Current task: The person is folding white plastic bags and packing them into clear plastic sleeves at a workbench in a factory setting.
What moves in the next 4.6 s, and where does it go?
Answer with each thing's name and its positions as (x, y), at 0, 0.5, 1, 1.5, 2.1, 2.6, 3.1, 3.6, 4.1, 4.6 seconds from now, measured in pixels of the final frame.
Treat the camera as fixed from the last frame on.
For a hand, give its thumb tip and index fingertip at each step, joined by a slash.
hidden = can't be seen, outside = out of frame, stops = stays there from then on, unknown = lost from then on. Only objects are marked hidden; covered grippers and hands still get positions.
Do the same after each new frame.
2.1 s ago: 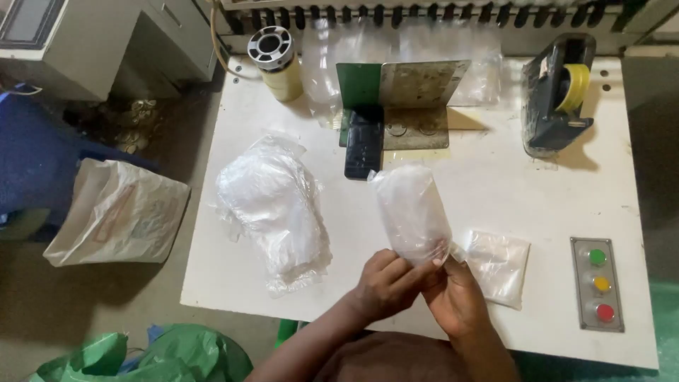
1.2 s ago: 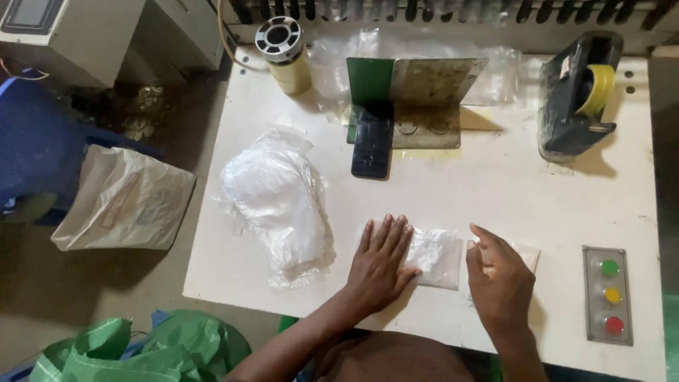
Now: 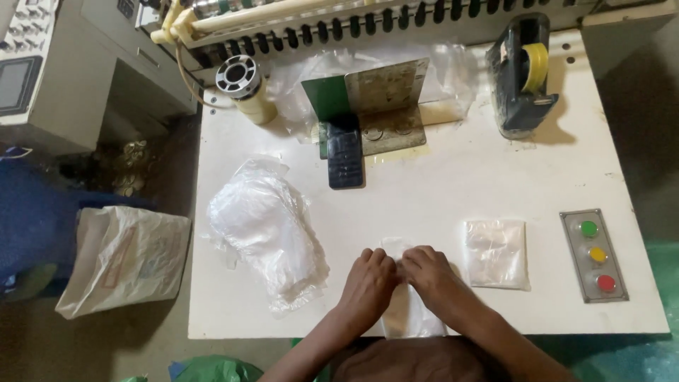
folded white bags in clear sleeve: (412, 295) (416, 309) (397, 239) (416, 250) (437, 235) (482, 280) (494, 271) outside hidden hidden
square packet of folded white bags: (495, 253) (495, 253) (495, 253) (495, 253) (495, 253) (495, 253) (492, 260) outside hidden hidden
left hand: (386, 270)/(387, 288) (412, 284)/(410, 261) (371, 258)/(401, 247) (398, 275)/(419, 266) (443, 260)/(454, 257) (474, 265)/(485, 262) (485, 271)/(443, 235) (507, 268)/(510, 263) (486, 291)/(487, 284) (361, 220)/(355, 194)
right hand: (407, 276)/(402, 274) (412, 286)/(410, 266) (571, 88)/(582, 79) (561, 76)/(544, 91) (452, 266)/(459, 265) (481, 278)/(475, 273) (495, 278)/(507, 251) outside outside (666, 211)/outside

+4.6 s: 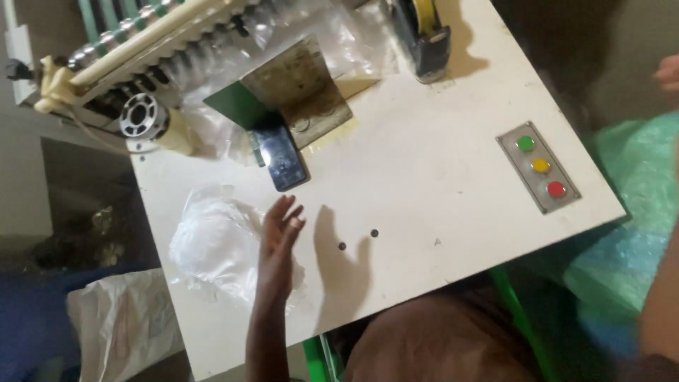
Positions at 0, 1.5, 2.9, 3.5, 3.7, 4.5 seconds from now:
stack of white plastic bags: (223, 90) (211, 92) (153, 99) (321, 218) (359, 222) (384, 267)
stack of white plastic bags: (342, 37) (331, 46) (391, 40) (426, 141) stops
left hand: (296, 221)/(288, 197) (199, 111)/(212, 113) (183, 108)/(155, 108) (314, 232)/(309, 198) (344, 220)/(328, 173) (354, 285)/(348, 269)
right hand: (586, 112)/(596, 83) (364, 14)/(348, 36) (365, 47)/(381, 37) (379, 270)/(395, 179) (363, 217)/(360, 209) (383, 260)/(375, 240)

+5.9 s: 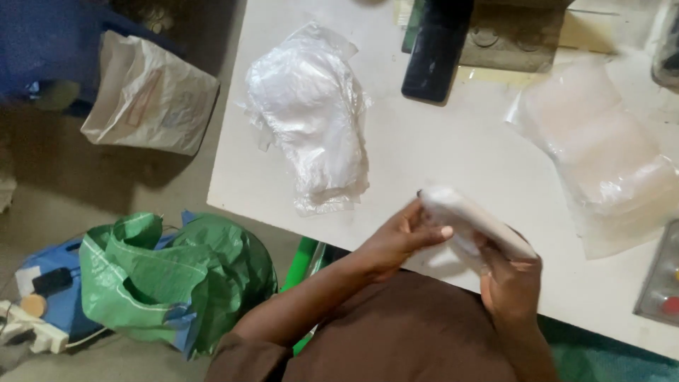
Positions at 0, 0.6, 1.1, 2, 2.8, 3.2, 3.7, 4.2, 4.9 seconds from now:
stack of white plastic bags: (475, 226) (499, 219) (386, 169) (458, 281) (521, 232) (480, 189) (462, 218) (468, 213) (460, 229)
clear plastic sleeve: hidden (317, 162) (331, 179) (449, 236) (506, 216) (478, 184) (465, 219) (468, 213) (461, 224)
left hand: (449, 233)/(453, 204) (330, 166)/(321, 157) (314, 158)/(325, 141) (462, 255)/(469, 252) (473, 273)/(504, 246) (475, 236)/(500, 231) (465, 224)/(469, 181) (465, 206)/(472, 165) (448, 231)/(438, 181)
right hand: (476, 244)/(478, 234) (498, 231)/(507, 206) (384, 189)/(391, 165) (453, 262)/(443, 251) (520, 228)/(516, 209) (503, 224)/(489, 217) (477, 212)/(459, 205) (447, 225)/(473, 179) (470, 228)/(477, 201)

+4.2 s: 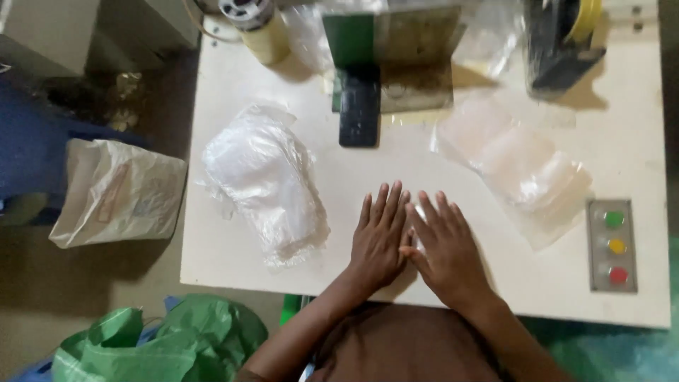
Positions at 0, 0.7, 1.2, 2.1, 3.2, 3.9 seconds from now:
stack of white plastic bags: (412, 236) (413, 255) (410, 281) (405, 229) (471, 239) (462, 252)
stack of white plastic bags: (511, 164) (511, 164) (511, 164) (511, 164) (511, 164) (502, 188)
clear plastic sleeve: (412, 236) (413, 251) (410, 281) (405, 229) (471, 239) (462, 252)
left hand: (412, 231)/(407, 193) (409, 256)/(388, 213) (411, 264)/(405, 261) (383, 256)/(419, 243) (466, 251)/(479, 241) (554, 166)/(486, 156)
right hand: (397, 251)/(407, 206) (424, 249)/(423, 223) (420, 262)/(418, 263) (606, 11)/(577, 50) (476, 246)/(498, 243) (520, 143)/(533, 150)

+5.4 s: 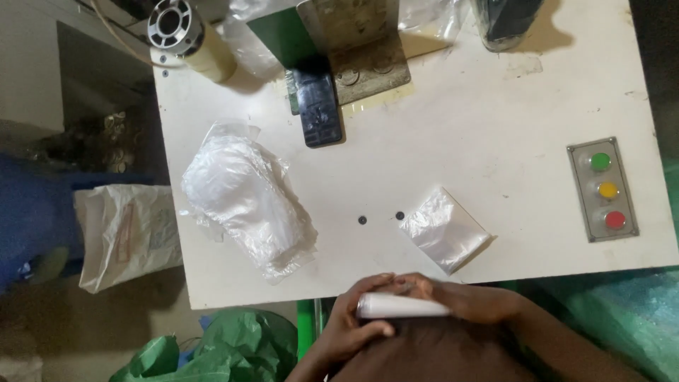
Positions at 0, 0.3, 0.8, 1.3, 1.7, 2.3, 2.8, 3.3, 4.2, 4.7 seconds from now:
stack of white plastic bags: (401, 307) (395, 258) (391, 244) (409, 179) (304, 217) (390, 281) (398, 246) (409, 208) (388, 237) (369, 179)
clear plastic sleeve: hidden hidden hidden (255, 233) (268, 245) (368, 275) (358, 221) (365, 204) (376, 228) (371, 181)
left hand: (393, 330)/(388, 279) (373, 249)/(365, 230) (325, 255)/(322, 213) (248, 222)/(251, 220) (229, 246)/(240, 215) (365, 262)/(367, 251) (345, 255)/(345, 226) (358, 244)/(360, 239) (339, 252)/(333, 231) (392, 240)/(397, 228)
right hand: (421, 283)/(390, 285) (409, 255)/(402, 241) (389, 255)/(382, 229) (400, 191)/(406, 166) (311, 233)/(302, 207) (407, 252)/(397, 238) (436, 244)/(413, 220) (420, 201)/(418, 179) (400, 225)/(376, 222) (405, 206)/(398, 204)

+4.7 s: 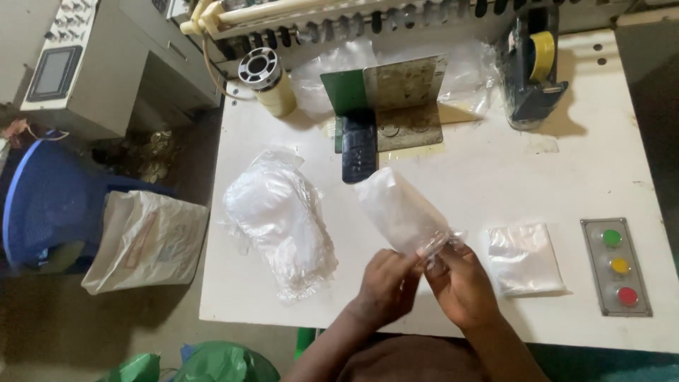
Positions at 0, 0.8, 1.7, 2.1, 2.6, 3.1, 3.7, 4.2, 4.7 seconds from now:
stack of white plastic bags: (403, 212) (418, 258) (410, 266) (418, 297) (420, 296) (417, 304) (414, 236) (422, 250) (441, 234)
clear plastic sleeve: (405, 214) (418, 258) (410, 261) (418, 297) (420, 296) (417, 304) (414, 236) (422, 250) (441, 234)
left hand: (420, 268)/(427, 255) (414, 266)/(401, 225) (405, 268)/(394, 244) (409, 276)/(400, 281) (412, 278)/(413, 255) (413, 281)/(401, 286) (387, 238)/(396, 231) (415, 271)/(427, 264) (441, 259)/(449, 264)
right hand: (431, 243)/(425, 241) (424, 251)/(424, 223) (416, 262)/(409, 239) (421, 275)/(415, 278) (427, 277)/(425, 265) (420, 279)/(416, 281) (504, 136)/(510, 113) (558, 52)/(545, 62) (473, 223)/(477, 213)

